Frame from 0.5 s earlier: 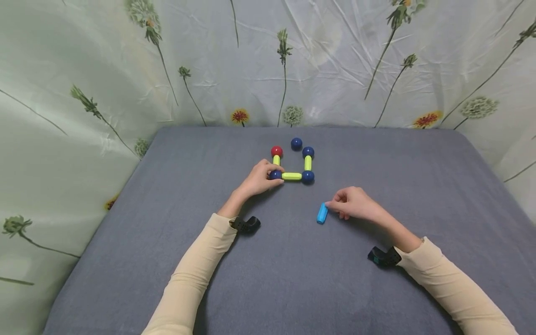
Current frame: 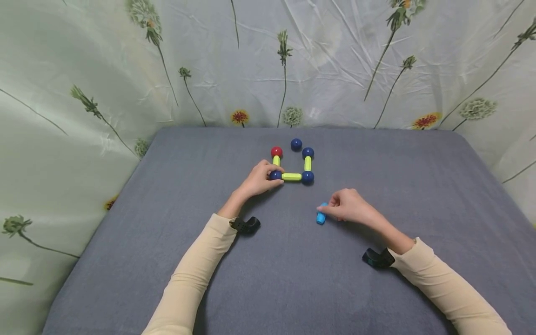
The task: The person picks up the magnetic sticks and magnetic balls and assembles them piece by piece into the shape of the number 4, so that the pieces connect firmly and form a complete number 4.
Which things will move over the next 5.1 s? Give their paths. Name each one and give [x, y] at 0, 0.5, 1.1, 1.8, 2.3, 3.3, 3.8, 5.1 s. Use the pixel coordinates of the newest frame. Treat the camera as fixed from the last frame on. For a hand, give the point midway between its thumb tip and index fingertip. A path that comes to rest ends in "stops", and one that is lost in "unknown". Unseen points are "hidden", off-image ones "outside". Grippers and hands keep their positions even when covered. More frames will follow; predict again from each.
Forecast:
light blue magnetic stick: [322, 214] [321, 212] [313, 199] [308, 192] stops
right hand: [325, 213] [321, 214] [311, 200] [306, 193] [306, 193] [315, 187] [323, 172] [313, 145]

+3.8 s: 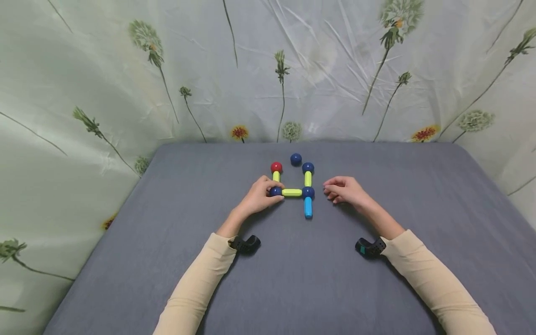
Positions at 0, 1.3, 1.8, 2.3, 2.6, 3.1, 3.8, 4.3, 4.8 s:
dark blue magnetic ball: [296, 159] [296, 159] [296, 159] [296, 159] [296, 159] [296, 159] [298, 159] [303, 156] [312, 156]
right hand: [324, 187] [312, 160] [306, 157] [299, 156] [295, 156] [291, 157] [294, 158] [301, 155] [309, 155]

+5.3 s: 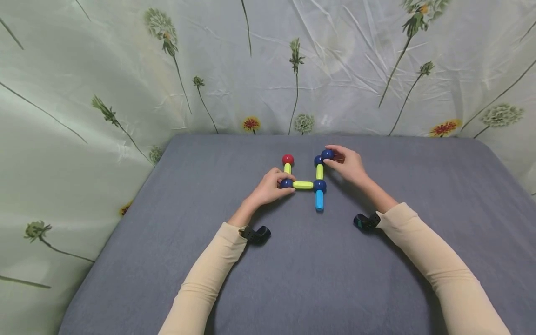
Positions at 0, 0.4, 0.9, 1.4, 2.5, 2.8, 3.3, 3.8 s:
dark blue magnetic ball: [327, 155] [332, 164] [340, 176] [341, 188] [335, 213] [330, 218] [324, 218] [322, 217]
right hand: [325, 153] [330, 164] [336, 176] [339, 190] [333, 215] [329, 218] [326, 220] [323, 219]

